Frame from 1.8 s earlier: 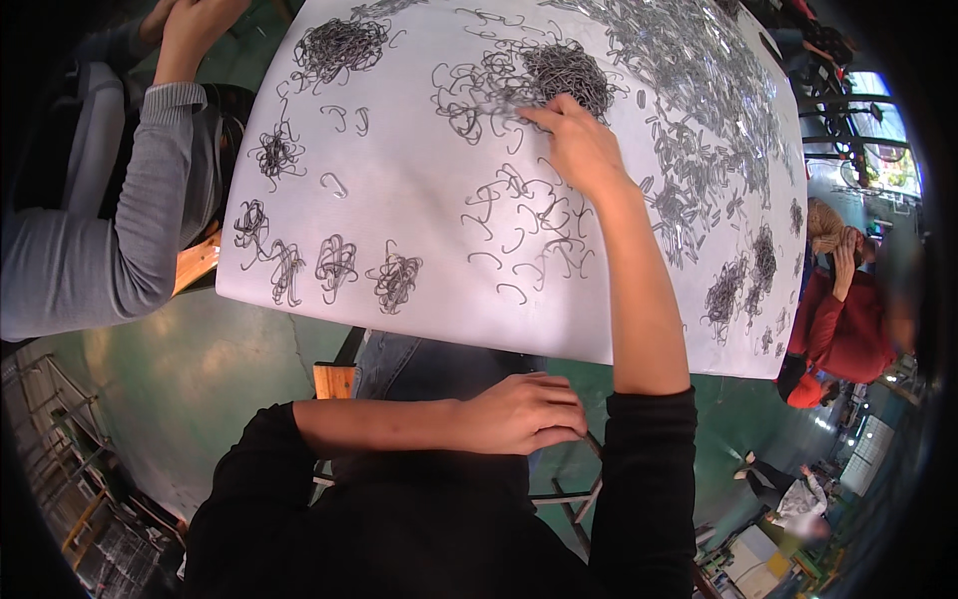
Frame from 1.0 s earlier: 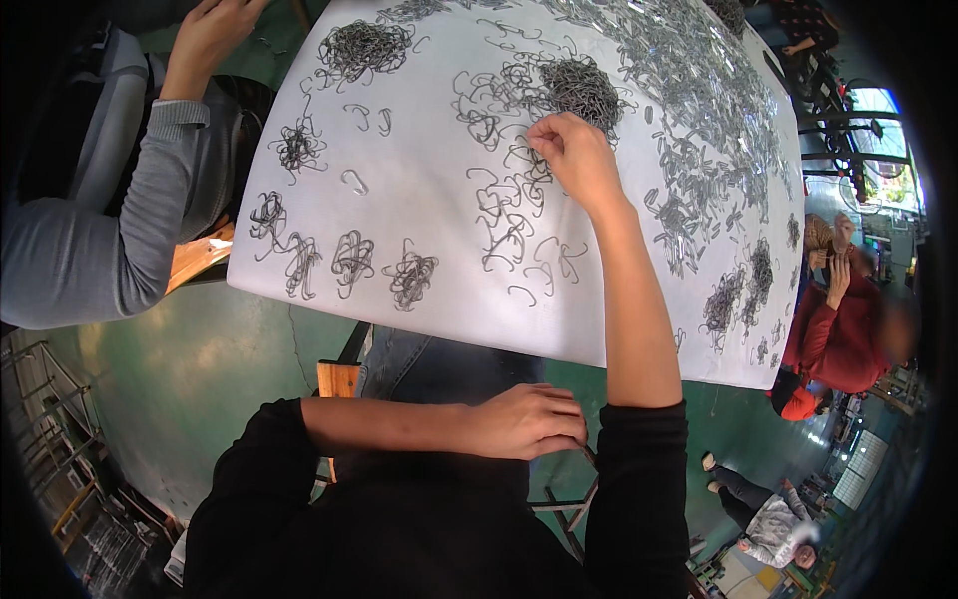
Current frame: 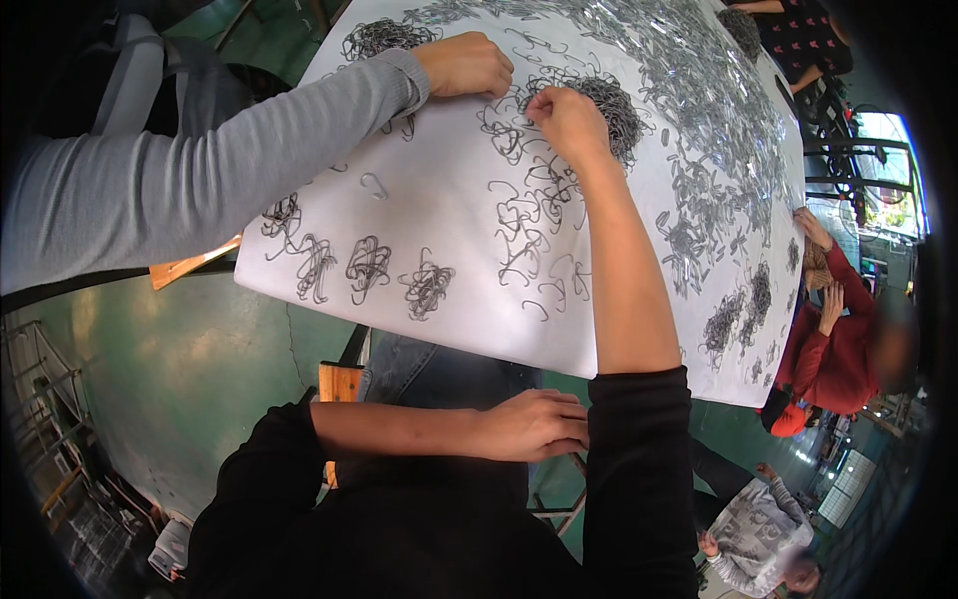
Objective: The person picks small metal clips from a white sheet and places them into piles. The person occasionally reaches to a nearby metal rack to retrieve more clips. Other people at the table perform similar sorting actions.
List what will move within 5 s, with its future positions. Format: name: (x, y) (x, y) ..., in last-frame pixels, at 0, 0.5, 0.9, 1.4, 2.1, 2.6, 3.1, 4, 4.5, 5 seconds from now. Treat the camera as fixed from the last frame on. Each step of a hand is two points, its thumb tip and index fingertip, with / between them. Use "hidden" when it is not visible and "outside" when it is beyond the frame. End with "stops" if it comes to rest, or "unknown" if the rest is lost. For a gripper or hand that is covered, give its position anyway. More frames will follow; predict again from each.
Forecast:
long chain of metal hooks and clips: hidden hidden hidden hidden hidden (591, 424) (600, 427) (617, 424) hidden hidden
left hand: (574, 450)/(578, 442) (574, 454)/(582, 446) (572, 457)/(578, 450) (571, 455)/(573, 446) (575, 431)/(579, 424) (574, 415)/(589, 409) (638, 289)/(644, 279) (639, 409)/(653, 395) (622, 426)/(638, 420) (604, 439)/(623, 433)
right hand: (533, 112)/(533, 110) (522, 147)/(525, 139) (568, 160)/(556, 156) (519, 134)/(516, 129) (637, 226)/(634, 222) (604, 438)/(627, 436) (609, 445)/(628, 460) (617, 433)/(639, 448) (606, 427)/(625, 436) (579, 214)/(585, 216)

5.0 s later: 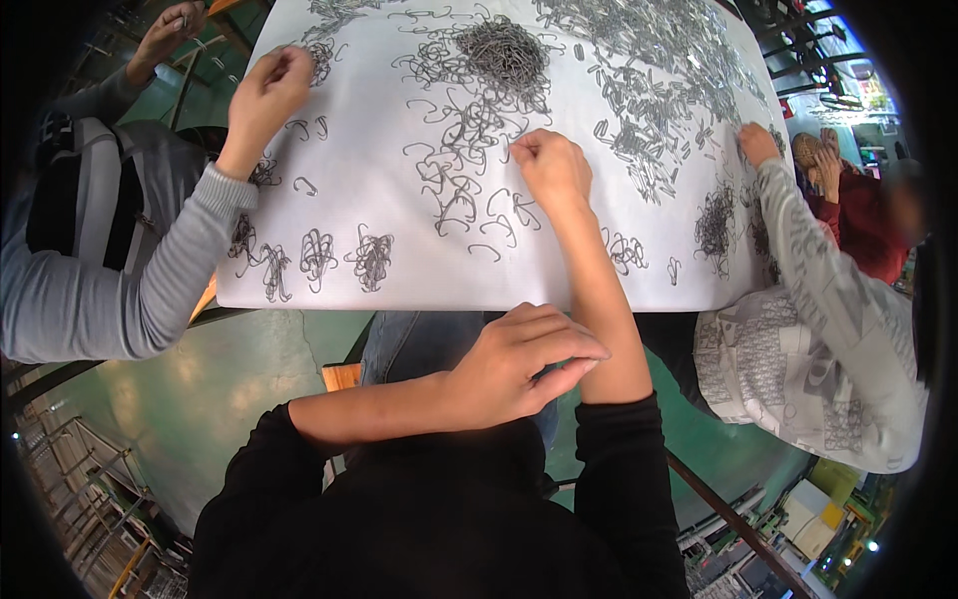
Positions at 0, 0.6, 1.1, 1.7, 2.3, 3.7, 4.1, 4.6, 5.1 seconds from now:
long chain of metal hooks and clips: hidden hidden (610, 356) (725, 523) outside outside outside outside outside
left hand: (581, 364)/(598, 351) (575, 352)/(592, 340) (601, 382)/(629, 352) (669, 302)/(708, 277) (705, 311)/(730, 300) (677, 257)/(695, 248) (686, 261)/(700, 249) (692, 286)/(705, 281) (672, 283)/(684, 277)
right hand: (514, 153)/(523, 154) (637, 340)/(655, 330) (643, 394)/(661, 405) unknown

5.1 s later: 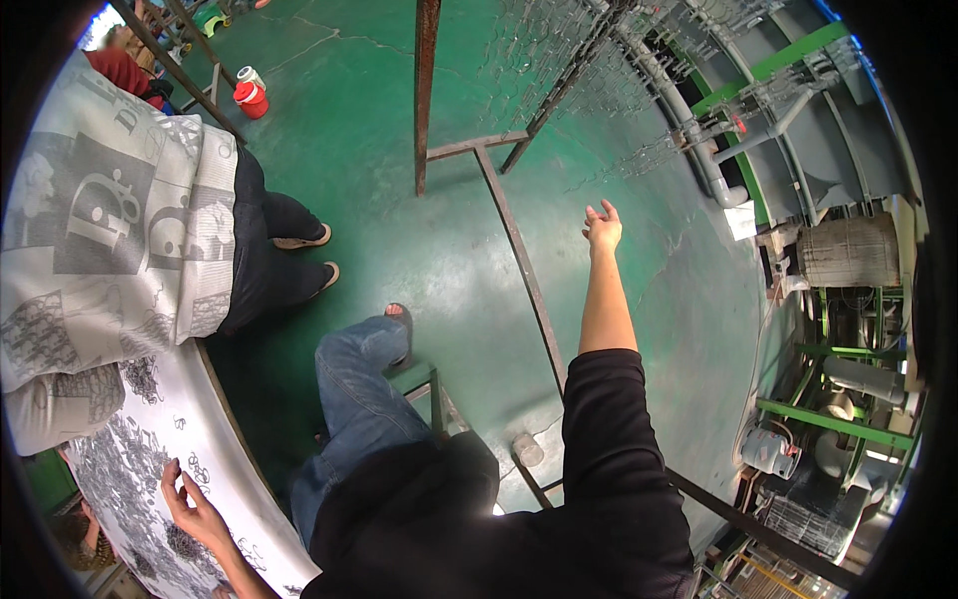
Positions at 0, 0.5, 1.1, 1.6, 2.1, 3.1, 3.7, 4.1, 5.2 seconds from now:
short chain of metal hooks and clips: hidden hidden (594, 203) (611, 192) (519, 261) (192, 514) (203, 534) (207, 538) (205, 550)
left hand: (181, 476)/(173, 461) (191, 474)/(184, 459) (196, 458)/(191, 445) (199, 466)/(195, 454) (213, 505)/(203, 494) (212, 518)/(206, 517) (178, 468)/(173, 468) (184, 475)/(177, 470) (176, 485)/(174, 483)
right hand: (586, 207)/(599, 201) (599, 179)/(609, 180) (602, 192)/(605, 195) (601, 204)/(605, 208) (597, 231)/(605, 232) (184, 508)/(180, 502) (196, 530)/(193, 523) (203, 538)/(200, 529) (194, 546)/(191, 538)

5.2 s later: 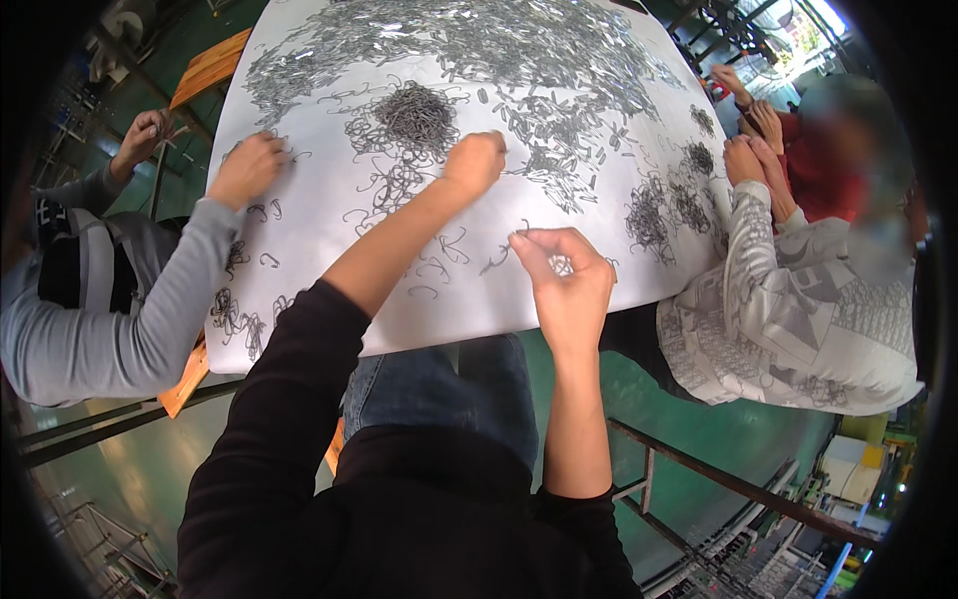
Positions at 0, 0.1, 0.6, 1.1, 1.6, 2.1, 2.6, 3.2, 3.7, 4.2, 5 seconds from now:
short chain of metal hooks and clips: (500, 253) (511, 239) (469, 191) (438, 182) (372, 186) (463, 198) (557, 233) (550, 373) (537, 378) hidden hidden
small oval metal clip: (503, 150) (509, 160) (471, 172) (373, 130) (370, 180) (457, 192) hidden hidden hidden hidden hidden
left hand: (502, 160)/(501, 154) (506, 161)/(505, 158) (462, 173)/(462, 166) (365, 146)/(368, 133) (363, 190)/(364, 182) (443, 203)/(445, 189) (497, 168)/(494, 161) (529, 292)/(527, 283) (525, 377)/(531, 366) (495, 363)/(495, 354) (485, 359)/(483, 350)
right hand: (517, 240)/(527, 241) (518, 231)/(528, 234) (467, 199)/(478, 205) (448, 171)/(448, 166) (430, 172)/(439, 167) (474, 181)/(495, 174) (605, 233)/(640, 245) (560, 379)/(582, 391) (523, 381)/(538, 391) (491, 268)/(490, 265) (469, 239)/(475, 230)

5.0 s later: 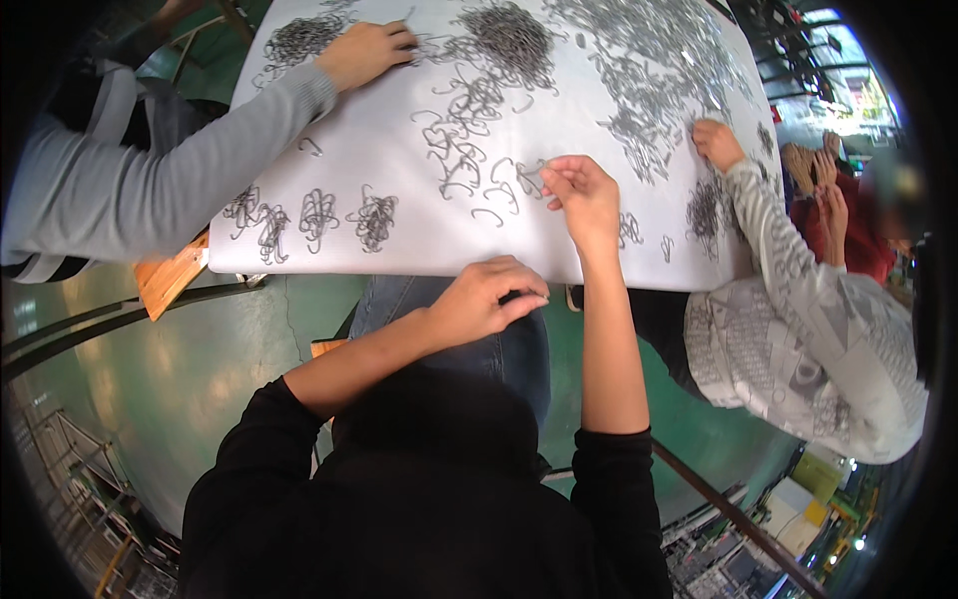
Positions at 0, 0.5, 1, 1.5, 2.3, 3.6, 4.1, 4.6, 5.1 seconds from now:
left hand: (538, 304)/(539, 294) (556, 314)/(570, 297) (600, 186)/(605, 175) (624, 147)/(627, 144) (557, 315)/(570, 307) (543, 313)/(548, 307) unknown
right hand: (545, 174)/(550, 167) (587, 320)/(605, 315) (579, 339)/(596, 354) (575, 332)/(590, 345) (554, 319)/(569, 324) (496, 111)/(483, 106) (497, 116)/(473, 108) (491, 108)/(481, 104) (439, 111)/(458, 111)

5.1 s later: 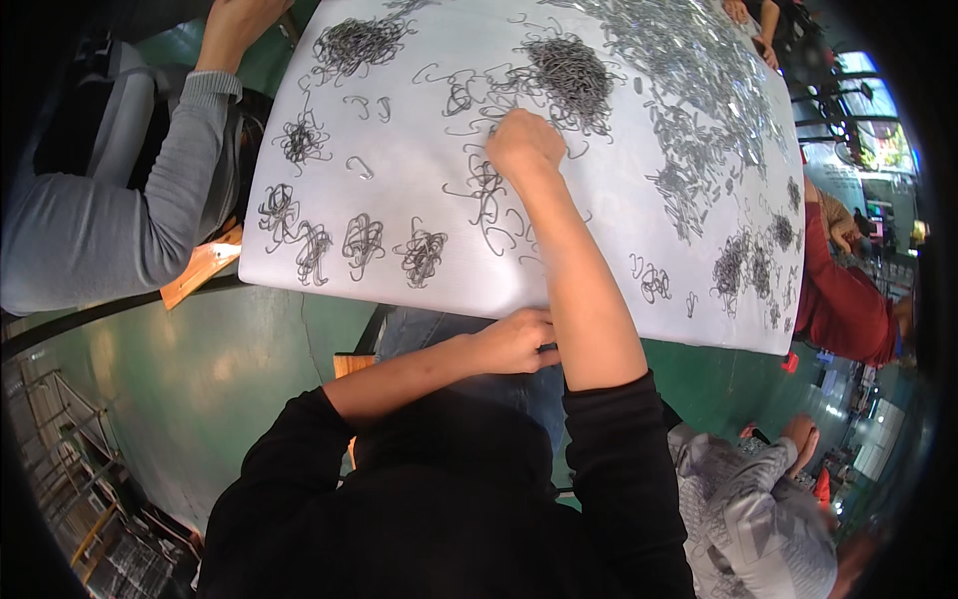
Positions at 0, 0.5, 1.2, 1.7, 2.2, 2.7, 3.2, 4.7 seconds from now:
short chain of metal hooks and clips: hidden hidden (617, 380) (609, 375) (595, 374) (604, 372) hidden (602, 373)
left hand: (566, 357)/(584, 343) (575, 362)/(583, 357) (598, 375)/(622, 360) (666, 213)/(664, 205) (620, 342)/(619, 334) (597, 371)/(605, 365) (580, 356)/(587, 348) (621, 282)/(632, 268)
right hand: (491, 140)/(509, 141) (619, 280)/(620, 275) (621, 395)/(635, 407) (614, 393)/(626, 408) (601, 378)/(613, 390) (590, 375)/(601, 390) (573, 205)/(575, 200) (613, 389)/(630, 404)

